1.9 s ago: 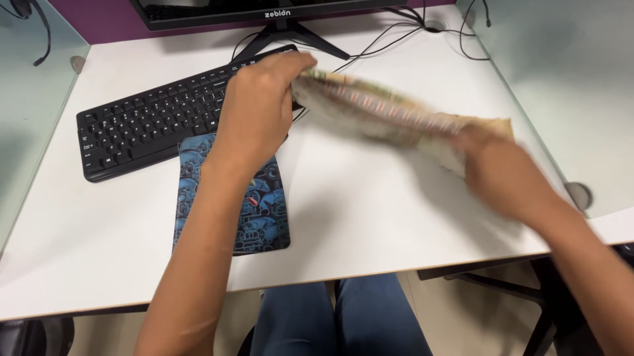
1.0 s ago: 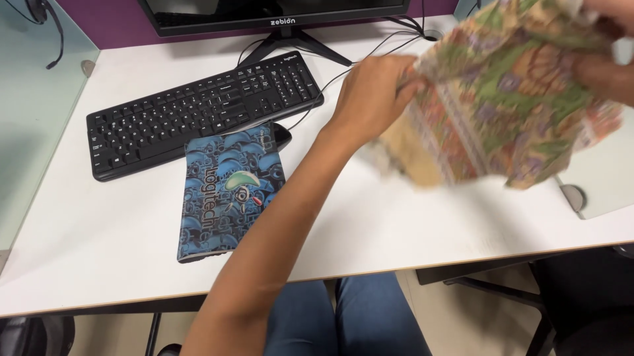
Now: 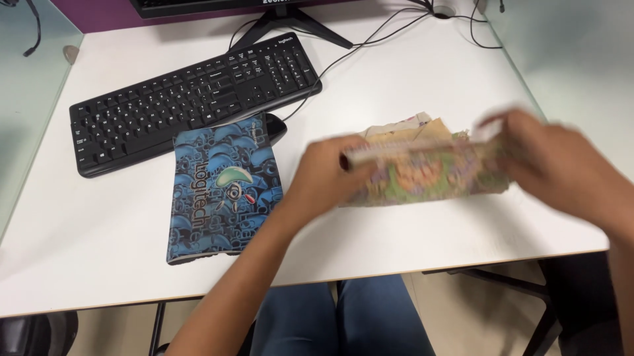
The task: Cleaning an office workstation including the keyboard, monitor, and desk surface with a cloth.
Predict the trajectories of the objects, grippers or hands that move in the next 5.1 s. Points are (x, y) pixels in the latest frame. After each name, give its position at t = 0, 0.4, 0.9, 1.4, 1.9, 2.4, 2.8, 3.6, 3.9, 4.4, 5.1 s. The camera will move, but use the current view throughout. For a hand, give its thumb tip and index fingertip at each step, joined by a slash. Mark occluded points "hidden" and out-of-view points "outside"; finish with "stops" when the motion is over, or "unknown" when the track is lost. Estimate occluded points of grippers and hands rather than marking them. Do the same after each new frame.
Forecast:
floral patterned cloth: (421, 166) (397, 213) (491, 150) (412, 134) (357, 102) (370, 112) (484, 134) (437, 80) (394, 70) (402, 66) (429, 87)
left hand: (375, 170)/(372, 158) (331, 126)/(329, 114) (339, 96)/(341, 81) (333, 97)/(307, 63) (330, 86)/(301, 56) (329, 89)/(300, 57) (316, 98)/(295, 63) (375, 59)/(376, 53) (370, 60)/(373, 50) (370, 63)/(373, 52) (374, 51)/(371, 44)
right hand: (501, 159)/(492, 128) (366, 260)/(334, 243) (437, 133)/(443, 98) (369, 142)/(359, 112) (313, 109)/(310, 95) (326, 97)/(332, 72) (444, 105)/(459, 80) (387, 69)/(385, 54) (355, 62)/(355, 53) (352, 63)/(341, 57) (385, 85)/(376, 69)

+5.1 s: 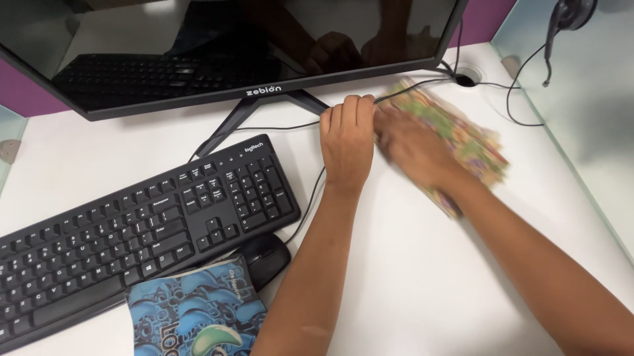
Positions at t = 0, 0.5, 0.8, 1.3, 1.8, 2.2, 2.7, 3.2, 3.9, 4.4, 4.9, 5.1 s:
floral patterned cloth: (441, 143) (421, 115) (453, 127) (543, 126) (523, 81) (522, 93) (501, 234) (421, 183) (463, 141) (530, 154) (549, 179) outside
left hand: (373, 106)/(370, 98) (374, 106)/(369, 104) (378, 110)/(373, 103) (386, 108)/(382, 104) (385, 108)/(381, 105) (386, 108)/(382, 104) (387, 104)/(384, 100) (387, 100)/(384, 95) (383, 104)/(381, 101) (374, 100)/(372, 96) stops
right hand: (387, 139)/(374, 118) (355, 94)/(350, 84) (398, 103)/(401, 80) (526, 90)/(521, 62) (474, 53)/(471, 44) (484, 66)/(496, 64) (432, 205)/(432, 180) (352, 184)/(353, 156) (413, 112)/(428, 87) (480, 115)/(503, 85) (503, 138)/(532, 108) (582, 262)/(613, 227)

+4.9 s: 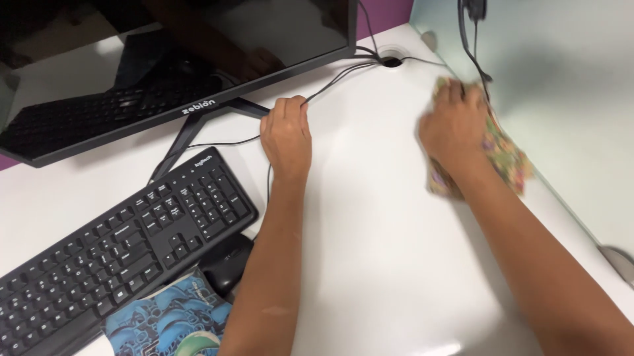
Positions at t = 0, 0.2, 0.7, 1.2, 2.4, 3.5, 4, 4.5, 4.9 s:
floral patterned cloth: (477, 143) (583, 264) (581, 293) (498, 180) outside (562, 294) outside (468, 326) (376, 220)
black headset with microphone: (474, 10) (474, 10) (474, 10) (627, 53) hidden hidden outside stops
left hand: (305, 106)/(302, 102) (306, 107)/(305, 104) (518, 135)/(486, 73) (494, 34)/(497, 30) (453, 225)/(455, 189) (358, 282)/(341, 236) (341, 273)/(338, 238) (197, 336)/(180, 303) (170, 355)/(119, 325)
right hand: (431, 115)/(448, 84) (512, 209)/(528, 173) (497, 263)/(499, 211) (415, 166)/(425, 121) outside (501, 257)/(508, 220) outside (447, 315)/(444, 260) (334, 231)/(356, 176)

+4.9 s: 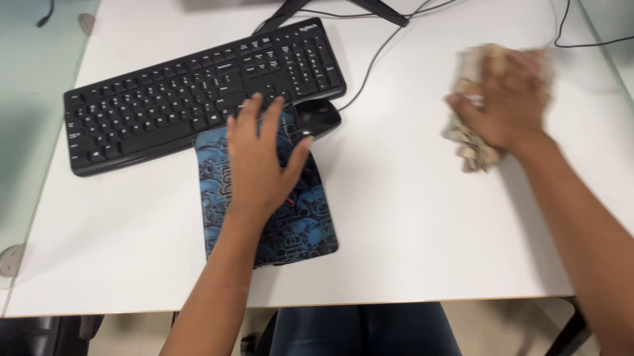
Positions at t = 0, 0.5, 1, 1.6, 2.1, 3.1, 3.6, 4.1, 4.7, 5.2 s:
floral patterned cloth: (495, 101) (380, 208) (501, 129) (311, 243) (526, 123) outside outside outside outside outside
blue patterned mouse pad: (267, 190) (254, 186) (256, 186) (344, 109) (406, 146) (503, 156) (495, 134) (504, 134) (477, 99) (477, 99)
black wired mouse: (317, 118) (304, 113) (305, 105) (418, 7) (519, 20) outside (472, 107) (481, 103) (489, 82) (489, 82)
left hand: (306, 140)/(275, 99) (308, 139)/(280, 95) (314, 129)/(282, 93) (457, 28)/outside (608, 23)/outside (633, 11)/outside (485, 132)/(451, 93) (495, 132)/(452, 84) outside outside
right hand: (450, 100)/(487, 55) (351, 225)/(329, 180) (466, 130)/(471, 87) (293, 266)/(262, 231) (488, 113)/(503, 75) (630, 254)/outside (596, 99)/(618, 51) (618, 143)/(594, 97) outside unknown

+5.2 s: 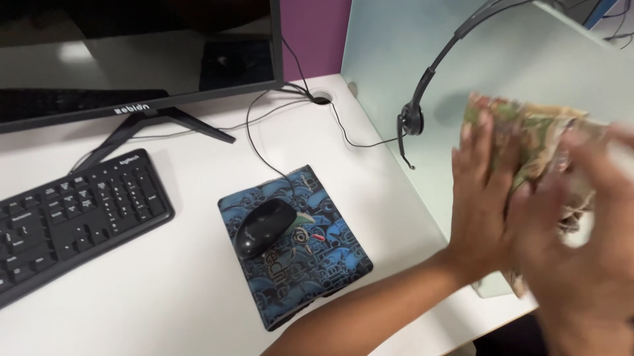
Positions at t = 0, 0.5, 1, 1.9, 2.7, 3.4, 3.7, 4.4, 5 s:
floral patterned cloth: (530, 168) (449, 107) (439, 67) (462, 41) (392, 36) (385, 49) (379, 113) (372, 118) (426, 163)
black headset with microphone: (418, 104) (418, 104) (407, 31) (404, 20) outside outside (407, 11) (425, 11) (424, 41)
left hand: (528, 189)/(511, 138) (445, 101)/(432, 65) (441, 50)/(425, 31) (466, 10)/outside (391, 17)/(393, 0) (387, 25)/(378, 4) (374, 94)/(379, 101) (371, 100)/(375, 103) (423, 141)/(403, 137)
right hand: (559, 174)/(575, 152) (495, 56)/outside outside (470, 3)/outside outside outside outside outside outside

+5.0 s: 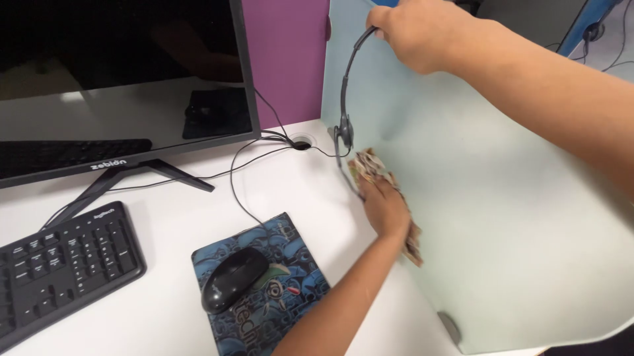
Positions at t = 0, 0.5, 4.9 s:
floral patterned cloth: (384, 198) (446, 167) (359, 141)
left hand: (379, 178)/(364, 174) (443, 185)/(427, 134) (358, 125)/(357, 124)
right hand: (382, 36)/(377, 26) (395, 79)/(395, 21) (497, 102)/(506, 90)

